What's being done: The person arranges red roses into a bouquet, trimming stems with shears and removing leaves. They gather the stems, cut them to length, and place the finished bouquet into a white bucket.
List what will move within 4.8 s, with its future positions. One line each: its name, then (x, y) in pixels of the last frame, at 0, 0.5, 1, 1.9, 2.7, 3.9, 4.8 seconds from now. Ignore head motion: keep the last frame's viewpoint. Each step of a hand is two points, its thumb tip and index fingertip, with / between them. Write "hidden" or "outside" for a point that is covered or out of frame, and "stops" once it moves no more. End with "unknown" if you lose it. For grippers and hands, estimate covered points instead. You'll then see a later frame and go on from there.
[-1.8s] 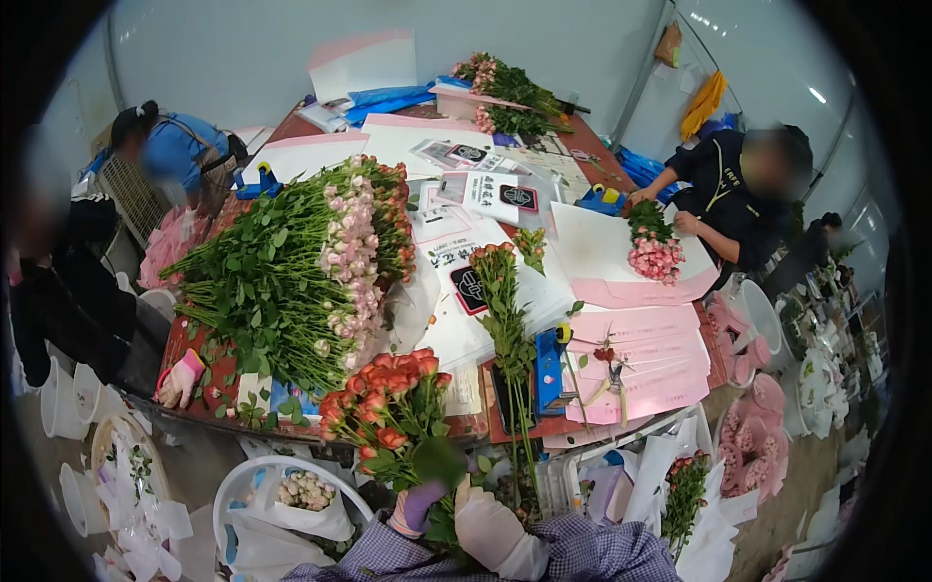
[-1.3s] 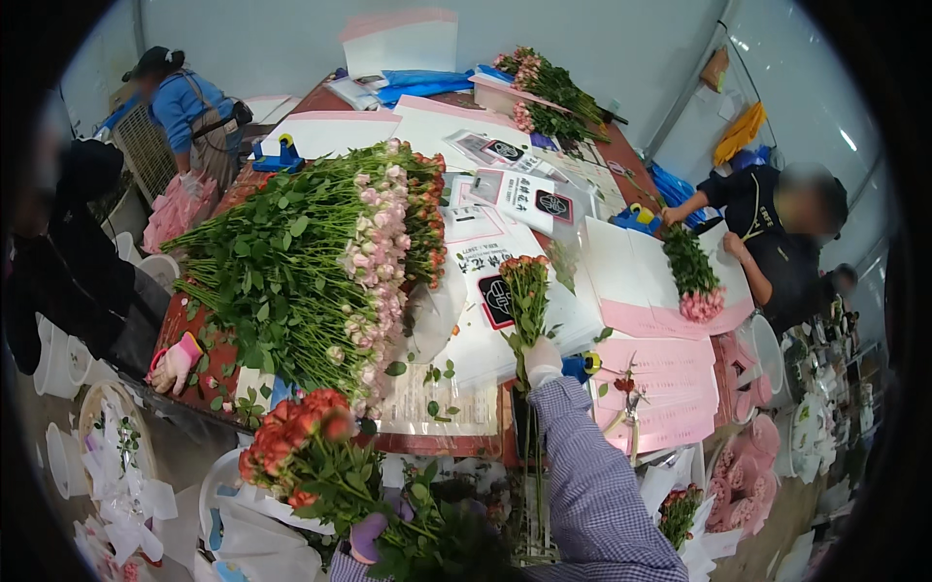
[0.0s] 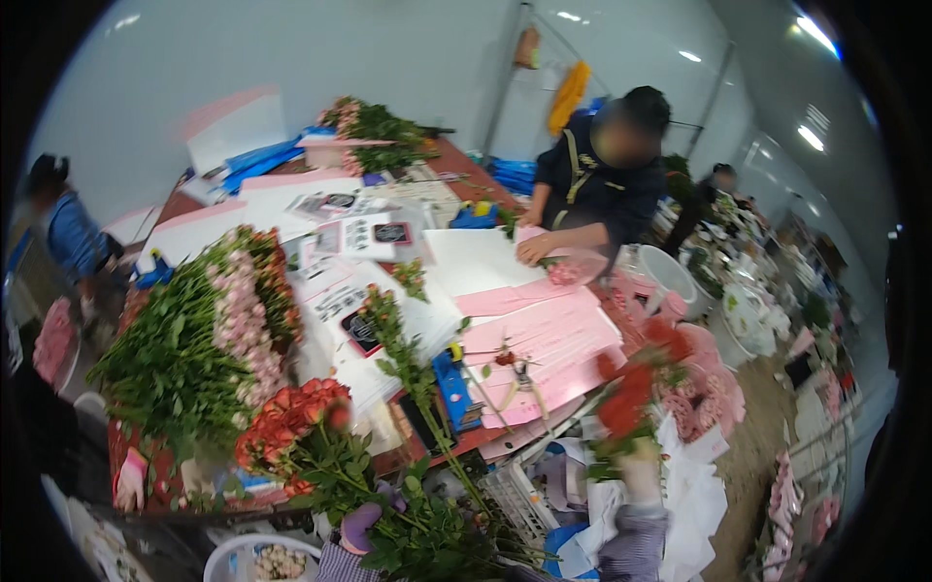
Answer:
bouquet of red roses: (342, 480) (302, 514) (269, 530) (297, 511) (341, 478) (360, 476) (299, 505)
red spray rose stem: (400, 356) (397, 360) (376, 319) (405, 384) (488, 453) hidden hidden
red spray rose stem: hidden hidden hidden hidden (402, 404) (402, 404) (450, 429)
left hand: (387, 526)/(385, 501) (342, 537)/(345, 524) (301, 546)/(310, 533) (355, 539)/(353, 531) (403, 529)/(401, 513) (408, 512)/(414, 497) (318, 530)/(334, 517)
right hand: (618, 456)/(616, 443) (442, 370)/(444, 369) (426, 331)/(428, 326) (442, 369)/(444, 368) (527, 462)/(509, 446) (439, 532)/(417, 504) (474, 456)/(466, 442)

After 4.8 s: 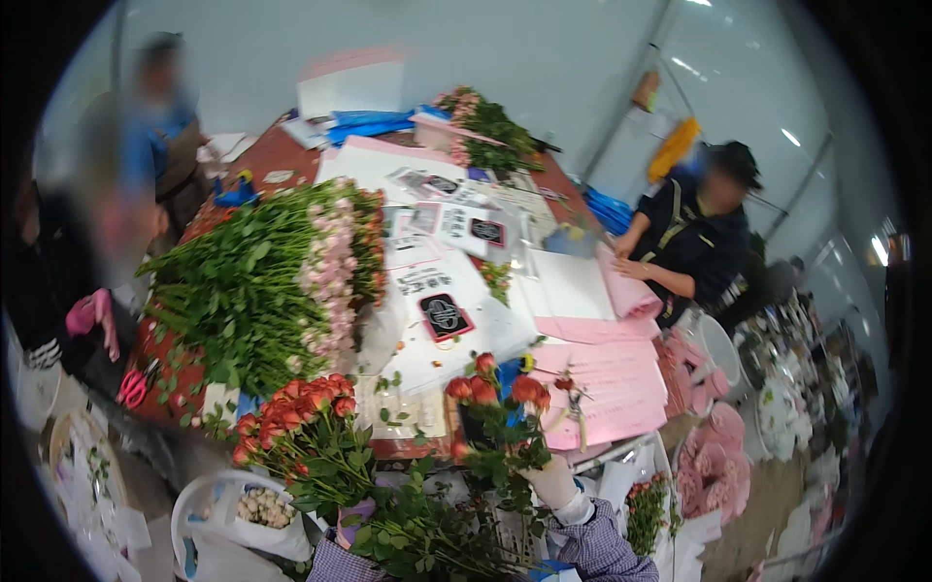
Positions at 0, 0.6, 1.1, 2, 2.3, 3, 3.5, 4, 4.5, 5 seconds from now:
bouquet of red roses: (332, 466) (383, 470) (397, 477) (448, 449) (463, 457) (239, 542) outside (342, 570) (344, 520) (322, 525)
red spray rose stem: (504, 434) (551, 503) (571, 460) hidden hidden hidden hidden hidden hidden hidden
left hand: (343, 495)/(364, 487) (403, 494)/(427, 499) (434, 504)/(456, 495) (473, 499)/(473, 472) (493, 508)/(491, 480) (316, 568)/(323, 554) outside/(360, 565) (358, 534)/(351, 527) (360, 529)/(367, 526) (343, 527)/(341, 532)
right hand: (519, 465)/(515, 450) (551, 499)/(554, 480) (569, 501)/(575, 470) (501, 507)/(501, 473) (499, 519)/(509, 481) (448, 562)/(438, 536) (355, 564)/(347, 557) (398, 580)/(382, 547) (323, 451)/(321, 442) (432, 346)/(436, 342)

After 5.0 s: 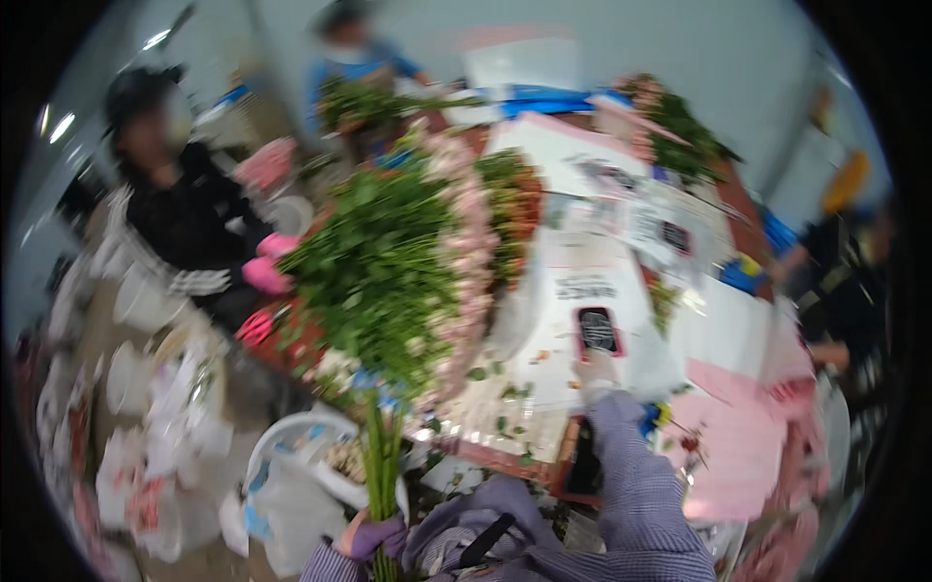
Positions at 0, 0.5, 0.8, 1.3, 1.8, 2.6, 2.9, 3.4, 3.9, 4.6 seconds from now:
bouquet of red roses: (383, 517) (401, 545) (383, 566) outside outside outside outside outside outside outside
yellow rubber band: hidden (438, 394) (383, 523) (345, 553) (316, 574) outside outside outside hidden hidden
left hand: (401, 526)/(398, 528) (425, 549)/(427, 545) (409, 572)/(408, 569) outside outside outside outside outside outside outside
right hand: (576, 362)/(581, 358) (453, 386)/(450, 378) (402, 521)/(390, 522) outside outside outside outside/(352, 581) outside (572, 493)/(585, 489) (663, 486)/(688, 482)

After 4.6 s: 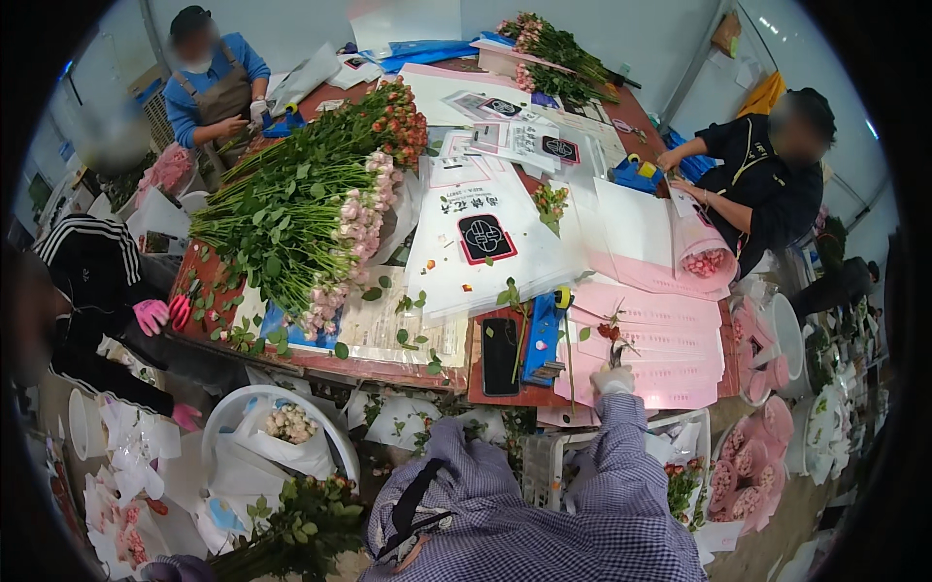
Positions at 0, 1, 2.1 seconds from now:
bouquet of red roses: (284, 541) (271, 528) (288, 519)
pruning shears with cream handles: (615, 361) (642, 389) (241, 539)
left hand: outside/(170, 565) (224, 568)/(213, 527) (283, 488)/(261, 473)
right hand: (596, 379)/(623, 372) (627, 400)/(632, 385) (319, 486)/(266, 443)

